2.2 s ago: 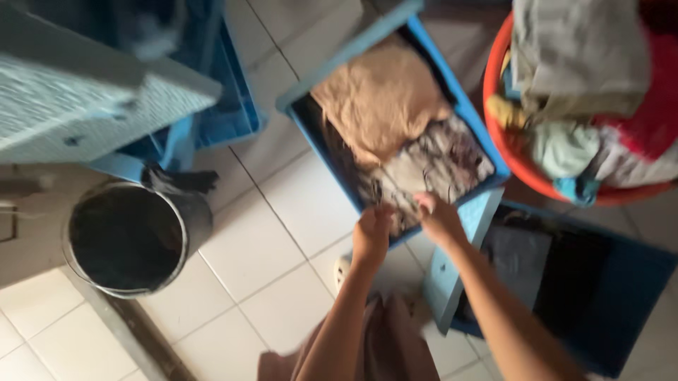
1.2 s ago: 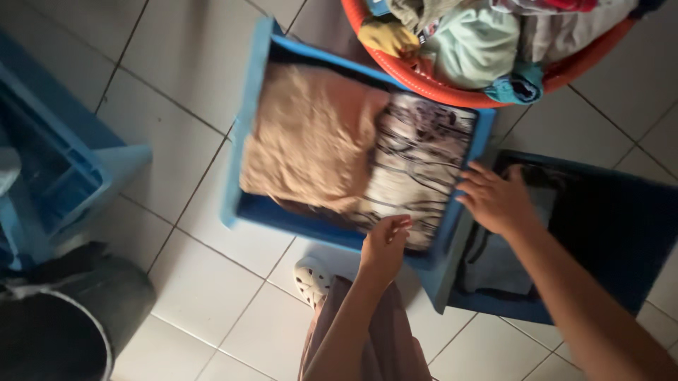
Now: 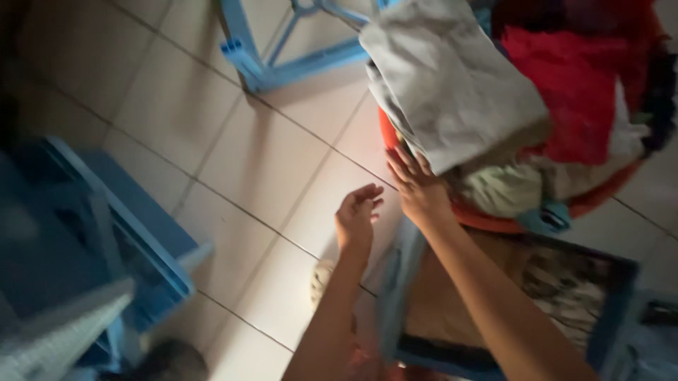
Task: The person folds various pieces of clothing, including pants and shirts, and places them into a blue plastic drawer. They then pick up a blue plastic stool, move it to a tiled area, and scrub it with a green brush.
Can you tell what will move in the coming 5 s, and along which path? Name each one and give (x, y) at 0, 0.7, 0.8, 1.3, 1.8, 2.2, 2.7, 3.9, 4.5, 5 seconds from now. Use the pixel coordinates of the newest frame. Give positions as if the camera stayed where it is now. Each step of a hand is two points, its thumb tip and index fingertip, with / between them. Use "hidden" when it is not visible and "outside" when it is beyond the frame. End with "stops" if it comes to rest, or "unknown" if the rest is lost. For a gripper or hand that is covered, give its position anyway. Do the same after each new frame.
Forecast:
orange laundry basket full of clothes: (519, 106) (560, 85) stops
blue plastic stool frame with cross brace: (307, 16) (307, 16) (307, 16) (307, 16) (307, 16) (307, 16) (307, 16) (279, 59) (264, 214) (309, 296)
blue ribbed plastic stool leg: hidden hidden hidden outside outside outside outside outside (211, 90) (249, 195)
left hand: (368, 202)/(373, 188) (304, 191)/(307, 179) (286, 205)/(291, 189) outside unknown
right hand: (403, 184)/(390, 161) (399, 139)/(417, 95) (369, 177)/(372, 144) outside outside outside (326, 159)/(320, 151) (291, 156)/(280, 144) (331, 312)/(317, 294) outside

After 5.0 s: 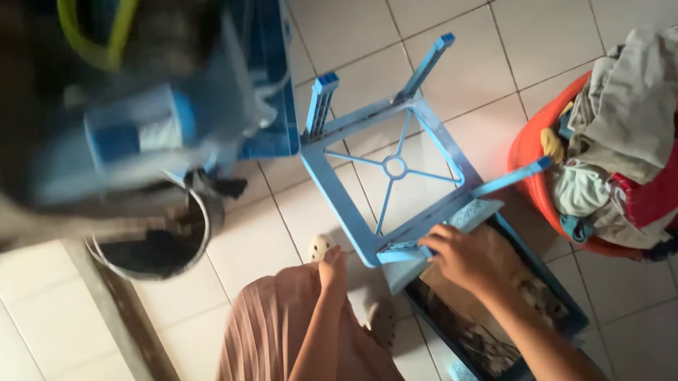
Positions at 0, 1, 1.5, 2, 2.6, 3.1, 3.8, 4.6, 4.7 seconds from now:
blue plastic stool frame with cross brace: (394, 166) (319, 269) (317, 275) (318, 271) (326, 271) (306, 301) (282, 372) outside outside
blue ribbed plastic stool leg: (426, 66) (296, 182) (290, 190) (290, 187) (291, 190) (255, 230) (226, 292) outside outside
left hand: (342, 254)/(338, 247) (331, 346)/(332, 340) (345, 357)/(338, 348) (346, 353)/(340, 341) (364, 356)/(355, 327) (356, 373)/(339, 358) outside outside outside
right hand: (430, 258)/(420, 244) (372, 367)/(362, 344) (364, 318)/(382, 313) (368, 306)/(381, 311) (386, 301)/(391, 301) (376, 311)/(382, 316) outside outside outside

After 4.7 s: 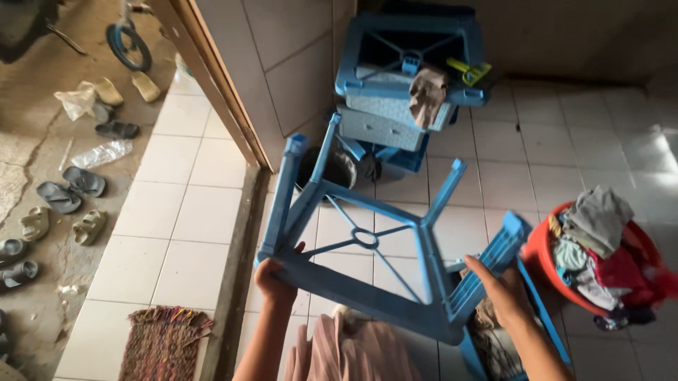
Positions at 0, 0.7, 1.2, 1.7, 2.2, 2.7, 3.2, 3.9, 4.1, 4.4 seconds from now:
blue plastic stool frame with cross brace: (364, 238) (228, 236) (129, 197) (113, 192) (108, 206) (101, 205) (80, 184) (80, 182) (98, 191) (102, 225)
blue ribbed plastic stool leg: (325, 148) (213, 122) (110, 97) (91, 81) (68, 110) (50, 112) (11, 102) (43, 81) (60, 99) (30, 155)
left hand: (275, 262)/(285, 239) (218, 268)/(215, 235) (134, 215)/(126, 188) (118, 204)/(112, 179) (108, 223)/(112, 182) (123, 212)/(117, 191) (138, 205)/(113, 187) (113, 192)/(104, 173) (127, 197)/(115, 181) (137, 211)/(116, 196)
right hand: (476, 249)/(486, 244) (244, 158)/(257, 169) (189, 138)/(196, 145) (170, 122)/(177, 130) (174, 135)/(184, 145) (170, 128)/(174, 132) (171, 149)/(173, 142) (188, 103)/(202, 121) (206, 125)/(214, 136) (198, 127)/(202, 141)

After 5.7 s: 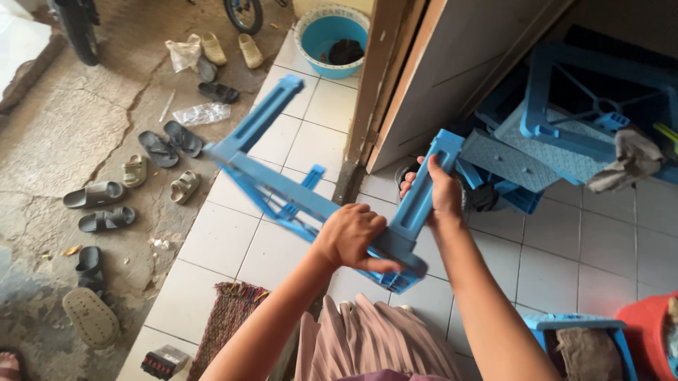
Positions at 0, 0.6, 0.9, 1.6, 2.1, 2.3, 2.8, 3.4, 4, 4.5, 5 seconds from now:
blue plastic stool frame with cross brace: (312, 222) (356, 212) (352, 230) (363, 230) stops
blue ribbed plastic stool leg: (265, 112) (338, 136) (324, 159) (306, 203) (312, 211) (313, 211) (315, 217) (320, 219) (323, 222) stops
left hand: (398, 271)/(368, 236) (324, 225)/(331, 226) (317, 233)/(324, 239) (345, 273)/(349, 275) (339, 275)/(342, 276) (331, 266)/(334, 268) (318, 234)/(321, 235) (310, 216)/(315, 224) (314, 211)/(321, 222) (320, 217)/(327, 225) (318, 216)/(326, 223)
right hand: (434, 154)/(420, 158) (349, 210)/(355, 196) (325, 244)/(331, 231) (347, 284)/(349, 272) (359, 288)/(363, 285) (361, 261)/(360, 262) (334, 217)/(332, 227) (310, 211)/(313, 216) (312, 210)/(316, 217) stops

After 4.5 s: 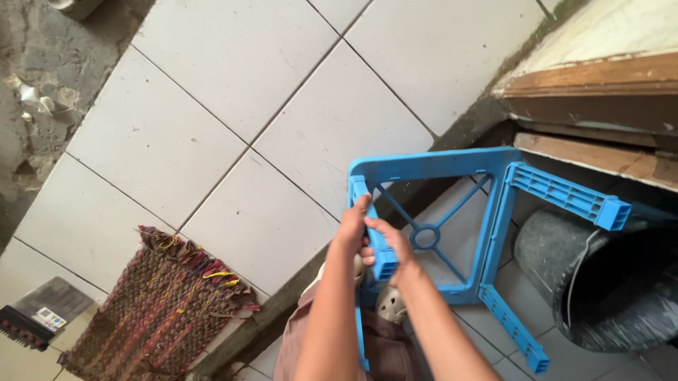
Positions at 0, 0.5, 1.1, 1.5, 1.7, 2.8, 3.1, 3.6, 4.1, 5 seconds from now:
blue plastic stool frame with cross brace: (425, 237) (425, 232) (429, 239) (426, 226) (425, 236) (425, 236) (425, 236) (427, 238) (405, 272) (378, 282)
blue ribbed plastic stool leg: (373, 228) (372, 226) (377, 223) (396, 195) (400, 174) (397, 62) stops
left hand: (367, 196)/(372, 216) (364, 192)/(372, 211) (367, 190)/(376, 210) (371, 159)/(385, 175) (339, 153)/(361, 169) (315, 237)/(331, 229) (342, 242)/(354, 236) (383, 249)/(390, 240) (386, 260)/(389, 251) (374, 215)/(380, 209)
right hand: (368, 217)/(366, 234) (369, 218)/(365, 229) (369, 209)/(368, 229) (387, 176)/(382, 199) (402, 153)/(388, 177) (397, 245)/(397, 233) (495, 234)/(526, 224) (572, 196)/(628, 178) (500, 222)/(512, 201) (423, 224)/(436, 212)

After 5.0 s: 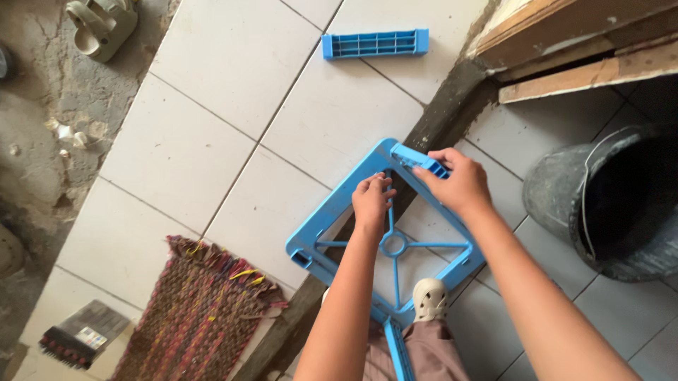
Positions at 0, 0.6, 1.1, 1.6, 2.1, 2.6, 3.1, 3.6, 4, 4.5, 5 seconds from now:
left hand: (379, 179)/(383, 175) (378, 148)/(345, 140) (385, 158)/(354, 139) (384, 152)/(353, 133) (389, 156)/(355, 137) (383, 152)/(350, 133) (385, 154)/(351, 136) (384, 154)/(351, 136) (387, 151)/(353, 134) (382, 149)/(350, 133) (370, 201)/(348, 164)
right hand: (422, 168)/(432, 157) (395, 164)/(403, 169) (403, 167)/(411, 171) (406, 163)/(414, 169) (406, 164)/(413, 172) (406, 162)/(413, 170) (406, 163)/(417, 172) (406, 164)/(416, 176) (409, 152)/(413, 158) (413, 147)/(422, 160) (424, 161)/(428, 174)

